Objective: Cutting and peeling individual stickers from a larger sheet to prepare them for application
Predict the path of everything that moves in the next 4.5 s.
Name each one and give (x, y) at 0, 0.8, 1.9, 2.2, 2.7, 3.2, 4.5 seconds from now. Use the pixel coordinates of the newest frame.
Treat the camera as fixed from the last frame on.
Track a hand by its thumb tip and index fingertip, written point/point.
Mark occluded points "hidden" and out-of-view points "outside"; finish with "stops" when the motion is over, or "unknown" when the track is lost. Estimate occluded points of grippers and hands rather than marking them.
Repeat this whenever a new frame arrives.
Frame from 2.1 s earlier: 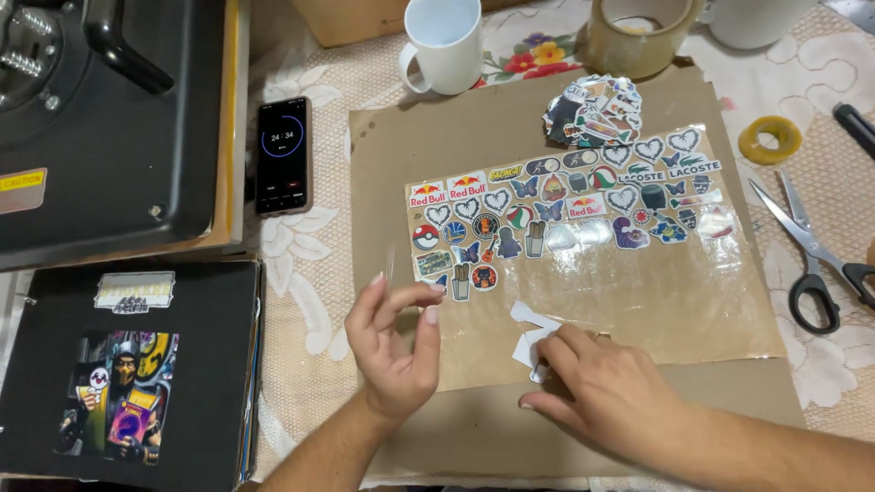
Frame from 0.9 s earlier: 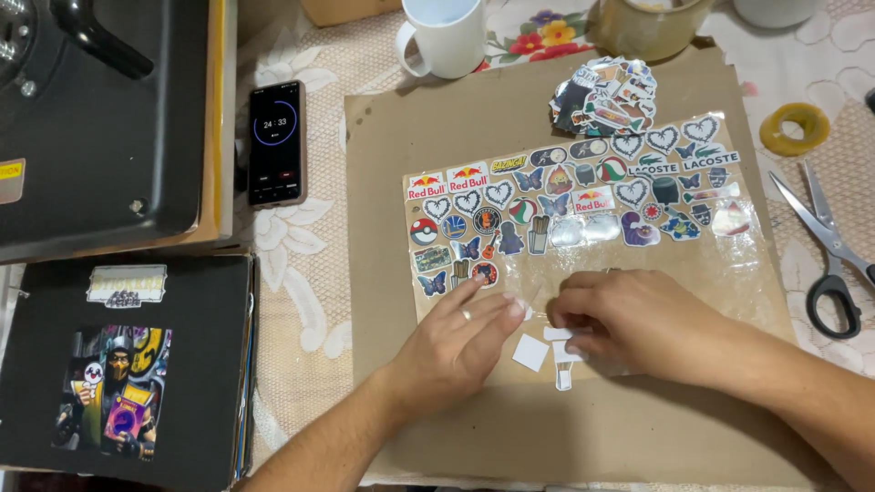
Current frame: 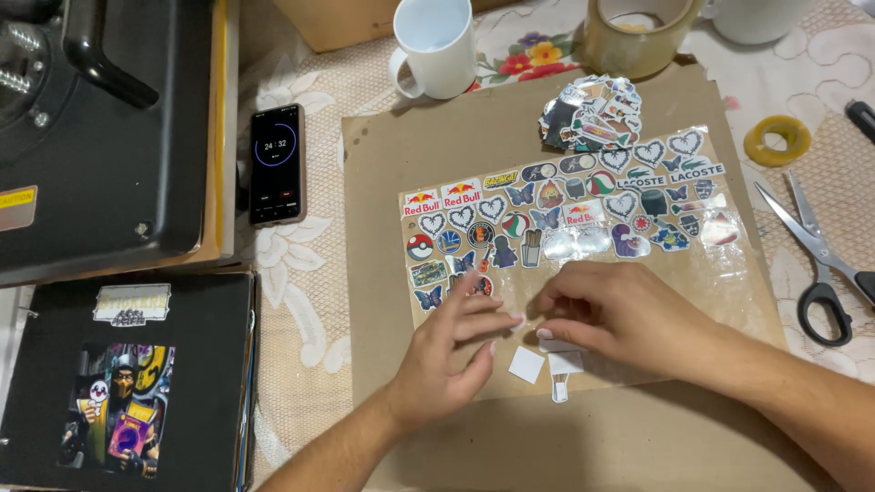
small round sticker: hidden (525, 335) (519, 348) (516, 366) (521, 354) (512, 343) (519, 331)
left hand: (493, 345)/(474, 271) (486, 364)/(476, 258) (504, 358)/(441, 271) (509, 380)/(493, 353) (501, 365)/(502, 362) (492, 345)/(435, 299) (476, 332)/(422, 287)
right hand: (543, 332)/(540, 313) (530, 338)/(537, 338) (533, 349)/(535, 357) (527, 377)/(533, 370) (531, 376)/(532, 372) (527, 336)/(527, 334) (531, 329)/(533, 333)

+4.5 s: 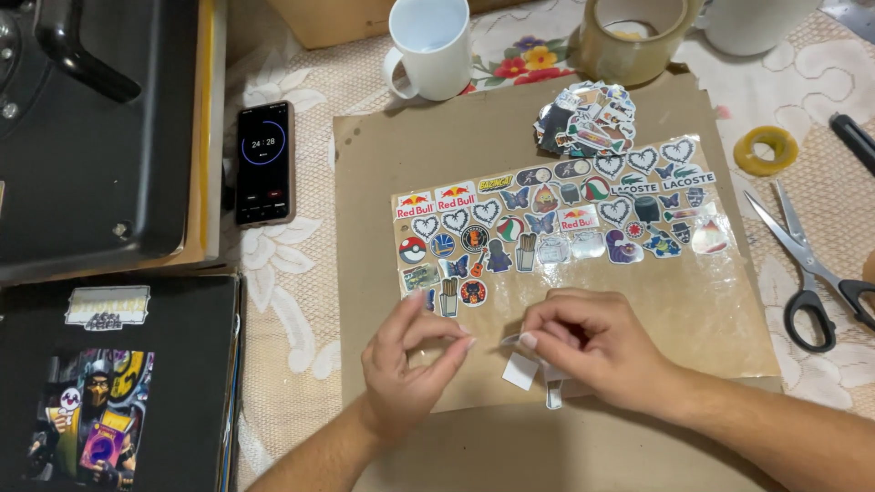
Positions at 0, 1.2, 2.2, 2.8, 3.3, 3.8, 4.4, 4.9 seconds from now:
black-handled scissors: (803, 256) (803, 256) (803, 256) (803, 256) (803, 256) (841, 314) (613, 391) (611, 379)
small round sticker: (513, 339) (500, 286) (496, 286) (490, 283) (500, 287) stops
clear tape strip: hidden (489, 259) (492, 258) (488, 258) (436, 256) (469, 279) (568, 349) (575, 347)
left hand: (468, 340)/(415, 294) (474, 334)/(471, 268) (474, 329)/(487, 276) (476, 327)/(482, 274) (426, 281)/(425, 264) (460, 296)/(463, 283) (537, 369)/(545, 354) (559, 358)/(566, 344)
right hand: (524, 337)/(526, 341) (505, 280)/(510, 284) (501, 278)/(516, 285) (502, 285)/(513, 272) (841, 303)/(847, 265) (805, 341)/(826, 268) (582, 474)/(603, 407) (582, 460)/(588, 386)

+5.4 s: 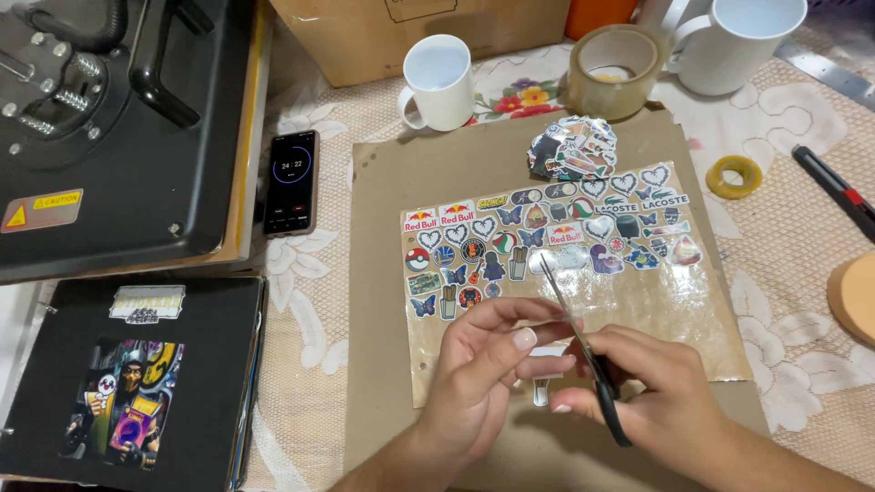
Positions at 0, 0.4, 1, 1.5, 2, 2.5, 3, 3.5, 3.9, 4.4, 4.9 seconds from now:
black-handled scissors: (585, 348) (572, 298) (738, 274) (794, 272) stops
long narrow sticker with green end: (546, 350) (546, 350) (546, 350) (546, 350) (546, 350) (543, 354) (540, 327) (551, 362) (564, 379) (553, 376) (542, 345)
clear tape strip: (550, 332) (530, 258) hidden hidden hidden hidden hidden hidden hidden hidden hidden
left hand: (530, 338)/(549, 320) (544, 290)/(551, 282) (496, 330)/(499, 316) (520, 408)/(530, 396) (477, 374)/(502, 358) (477, 362)/(480, 337) (483, 342)/(458, 278) (535, 379)/(486, 313) (554, 387)/(521, 378) (542, 365)/(520, 358) (537, 348)/(486, 272)
right hand: (554, 406)/(569, 370) (581, 320)/(586, 300) (752, 324)/(773, 262) (830, 309)/(828, 273) (571, 380)/(568, 365) (558, 359)/(564, 350) (557, 334)/(555, 333) (565, 349)/(557, 352) (568, 361)/(560, 363) (562, 355)/(552, 358) (546, 349)/(555, 354)

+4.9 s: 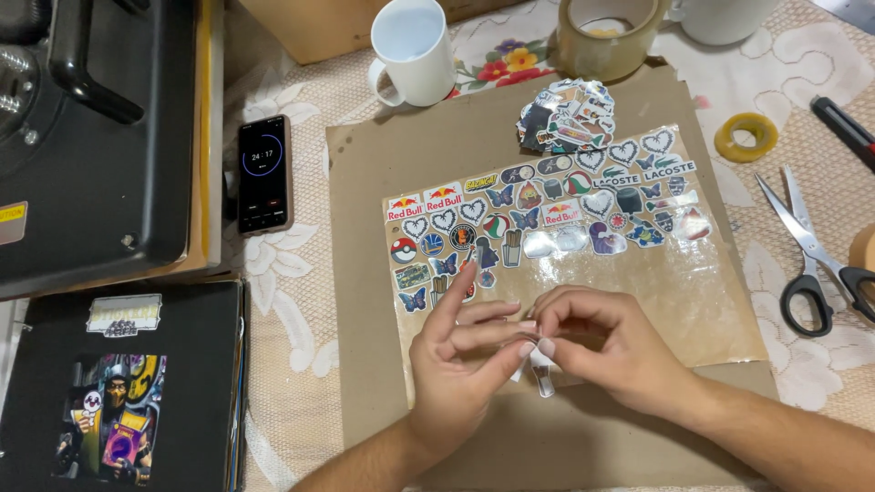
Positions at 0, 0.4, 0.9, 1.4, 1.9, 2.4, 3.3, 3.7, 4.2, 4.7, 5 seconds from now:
black-handled scissors: (808, 243) (808, 243) (808, 243) (808, 243) (808, 243) (808, 243) (851, 292) (588, 399) (589, 396) (584, 318) (571, 302)
long narrow sticker with green end: (535, 342) (527, 323) (530, 271) (513, 271) stops
clear tape strip: hidden hidden hidden (481, 245) (509, 247) (504, 248) (455, 266) (528, 358) (553, 357) hidden hidden
left hand: (529, 343)/(472, 264) (509, 326)/(461, 265) (476, 298)/(457, 240) (487, 304)/(482, 251) (483, 309)/(499, 259) (486, 307)/(494, 257) (450, 286)/(458, 274) (511, 361)/(525, 350) (538, 362)/(550, 354) (509, 330)/(485, 298) (518, 294)/(537, 286)
right hand: (539, 343)/(549, 348) (533, 332)/(539, 332) (555, 268)/(550, 243) (536, 274)/(528, 234) (528, 272)/(527, 233) (548, 255)/(547, 227) (801, 296)/(791, 281) (569, 485)/(579, 404) (565, 464)/(569, 394) (593, 331)/(606, 308) (578, 311)/(600, 286)

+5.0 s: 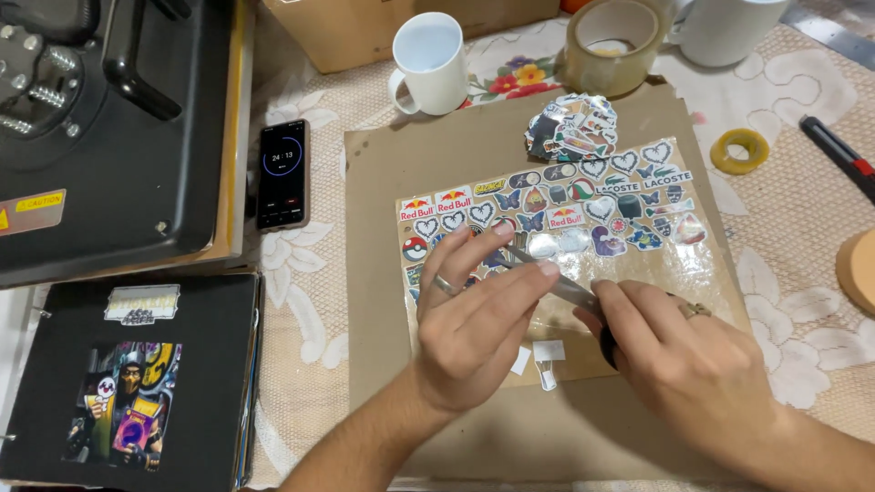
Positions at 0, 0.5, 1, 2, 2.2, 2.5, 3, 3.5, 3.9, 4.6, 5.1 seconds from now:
black-handled scissors: (581, 294) (801, 250) (794, 248) stops
cigarette pack sticker: (547, 376) (547, 376) (547, 378) (546, 363) (546, 360) (545, 355) (532, 342) (517, 327) (519, 329) (535, 377) (534, 383)
white rectangular sticker: (548, 351) (548, 351) (541, 347) (539, 294) (540, 291) (539, 293) (554, 300) (541, 318) stops
left hand: (533, 284)/(551, 275) (431, 284)/(426, 258) (410, 273)/(388, 240) (544, 366)/(558, 351) (543, 358)/(563, 347) (544, 359)/(565, 350) (548, 380)/(516, 311) (502, 320)/(474, 270) (507, 330)/(488, 286) (518, 380)/(506, 366) (522, 405)/(503, 404)
right hand: (586, 307)/(606, 284) (808, 300)/(819, 254) (541, 399)/(534, 354) (558, 305)/(546, 295) (559, 310)/(546, 301) (559, 313)/(545, 304) (563, 302)/(552, 301) (554, 354)/(535, 332) (533, 362)/(524, 343) (574, 396)/(551, 383) (564, 407)/(552, 396)

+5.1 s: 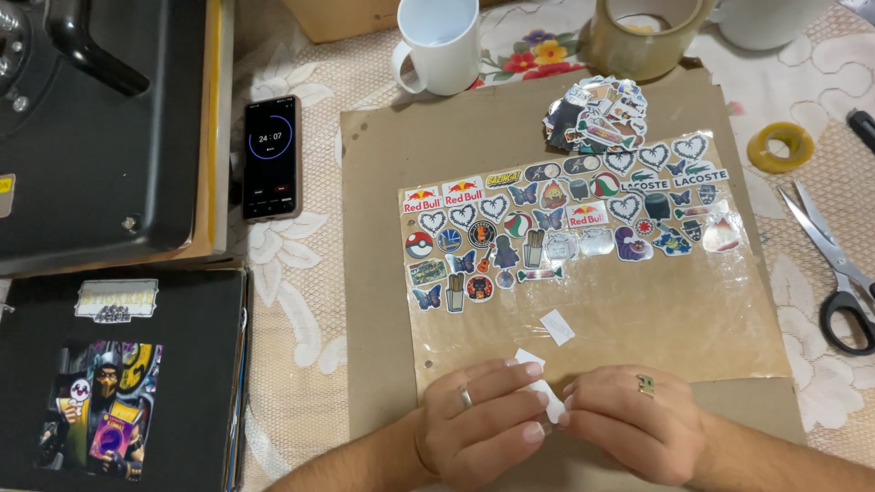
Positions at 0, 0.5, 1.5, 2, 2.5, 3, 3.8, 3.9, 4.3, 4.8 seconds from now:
black-handled scissors: (834, 254) (834, 254) (834, 254) (834, 254) (834, 254) (839, 262) (842, 215) stops
cigarette pack sticker: (552, 403) (553, 408) (573, 274) (572, 270) (572, 275) stops
left hand: (540, 429)/(522, 433) (541, 431)/(530, 433) (566, 383)/(583, 368) (595, 405)/(568, 315) (575, 373)/(561, 297) (471, 289)/(483, 274) (470, 287)/(484, 275) (469, 287)/(483, 275) (469, 287)/(480, 273) (467, 287)/(469, 259)
right hand: (585, 430)/(570, 415) (589, 426)/(569, 414) (582, 262)/(579, 234) (576, 267)/(581, 226) (578, 259)/(591, 230) (826, 316)/(829, 274) (670, 202)/(662, 180) (634, 166)/(634, 143) (613, 146)/(623, 139) (636, 128)/(633, 120)

